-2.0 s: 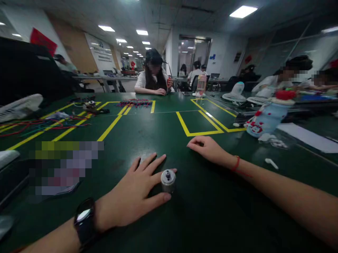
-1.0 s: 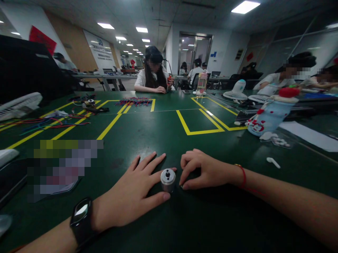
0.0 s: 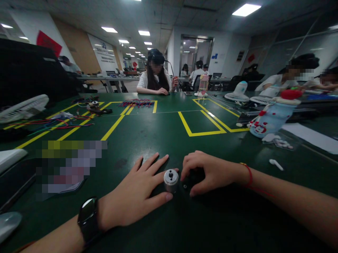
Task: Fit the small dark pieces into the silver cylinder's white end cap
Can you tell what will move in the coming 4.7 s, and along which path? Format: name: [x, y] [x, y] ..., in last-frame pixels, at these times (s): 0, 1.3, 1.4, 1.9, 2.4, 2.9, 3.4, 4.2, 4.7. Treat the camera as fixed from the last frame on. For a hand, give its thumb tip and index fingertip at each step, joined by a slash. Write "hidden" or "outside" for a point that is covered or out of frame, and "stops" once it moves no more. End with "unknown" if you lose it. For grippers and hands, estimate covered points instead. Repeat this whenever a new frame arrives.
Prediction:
small dark metal gear: [185, 187] [185, 187] [185, 187] [185, 187] [185, 187] [176, 158] [181, 183] stops
right hand: [193, 198]/[184, 182] [177, 166]/[174, 162] [184, 151]/[182, 151] [192, 138]/[190, 141] [190, 140]/[188, 143] [178, 162]/[174, 160] [186, 190]/[179, 184] [195, 140]/[195, 142] [190, 194]/[183, 181]

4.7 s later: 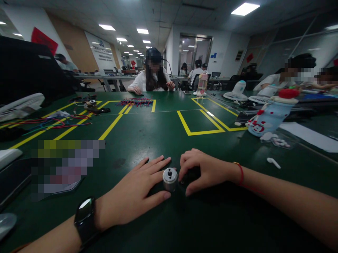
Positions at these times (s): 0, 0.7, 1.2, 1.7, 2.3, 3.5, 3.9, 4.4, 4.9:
small dark metal gear: [182, 183] [169, 171] [170, 171] [170, 171] [169, 169] [184, 184] [183, 183] [170, 174] [171, 172]
right hand: [188, 193]/[182, 180] [170, 178]/[170, 171] [180, 157]/[177, 152] [188, 143]/[187, 146] [172, 169]/[170, 167] [189, 147]/[189, 150] [188, 190]/[184, 182] [172, 183]/[170, 176] [175, 176]/[171, 168]

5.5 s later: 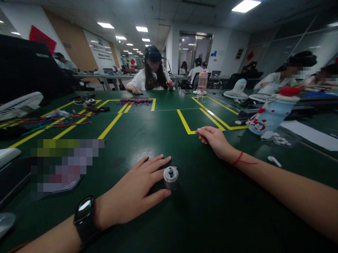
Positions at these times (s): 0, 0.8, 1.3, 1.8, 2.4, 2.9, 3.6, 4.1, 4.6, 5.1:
small dark metal gear: [171, 170] [172, 160] [183, 181] [184, 181] [185, 181] [181, 175] [171, 170] [171, 170] [171, 170] [175, 164]
right hand: [198, 129]/[196, 134] [174, 164]/[173, 161] [186, 186]/[183, 181] [188, 177]/[181, 170] [191, 162]/[188, 158] [183, 181]/[181, 175] [184, 147]/[181, 146] [190, 138]/[189, 141] [182, 153]/[180, 150] [178, 169]/[175, 164]

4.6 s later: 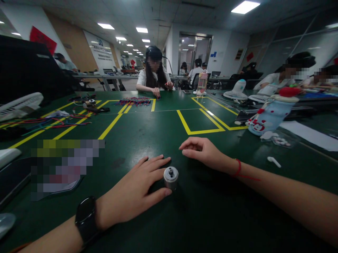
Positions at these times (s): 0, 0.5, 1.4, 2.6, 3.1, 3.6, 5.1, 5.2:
small dark metal gear: [171, 170] [175, 164] [181, 183] [183, 183] [183, 183] [180, 178] [169, 171] [169, 171]
right hand: [182, 153]/[180, 150] [179, 169]/[175, 164] [186, 187]/[181, 182] [190, 155]/[188, 155] [192, 142]/[191, 143] [184, 185]/[181, 179] [177, 163]/[174, 158] [173, 176]/[168, 168]

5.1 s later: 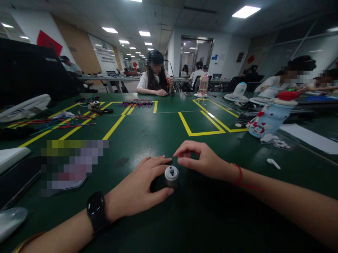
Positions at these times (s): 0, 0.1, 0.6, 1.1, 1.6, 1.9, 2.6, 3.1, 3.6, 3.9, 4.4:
small dark metal gear: [172, 169] [172, 169] [180, 159] [183, 180] [181, 166] [184, 179] [170, 168] [171, 167] [171, 167] [169, 169] [182, 177]
left hand: [170, 191]/[176, 171] [170, 194]/[176, 173] [175, 193]/[173, 169] [170, 199]/[158, 178] [172, 200]/[176, 155] unknown
right hand: [179, 162]/[176, 157] [176, 173]/[171, 166] [182, 163]/[180, 161] [187, 185]/[183, 181] [183, 168]/[180, 165] [188, 175]/[186, 170] [173, 171]/[170, 168] [195, 137]/[194, 139] [189, 150]/[187, 150] [172, 171]/[170, 167] [187, 181]/[183, 177]

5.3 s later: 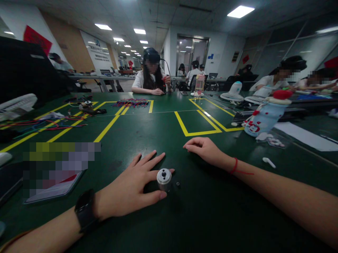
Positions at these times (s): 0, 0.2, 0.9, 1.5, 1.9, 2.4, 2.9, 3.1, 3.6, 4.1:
small dark metal gear: [178, 184] [178, 184] [169, 171] [164, 171] [163, 172] [163, 171] [164, 172] [164, 172] [164, 172] [167, 164]
right hand: [186, 147]/[184, 149] [185, 151]/[183, 152] [171, 175]/[170, 171] [168, 175]/[165, 171] [168, 176]/[165, 172] [167, 174]/[162, 172] [182, 150]/[178, 149] [196, 132]/[194, 133] [189, 143]/[189, 144] [170, 166]/[168, 163]

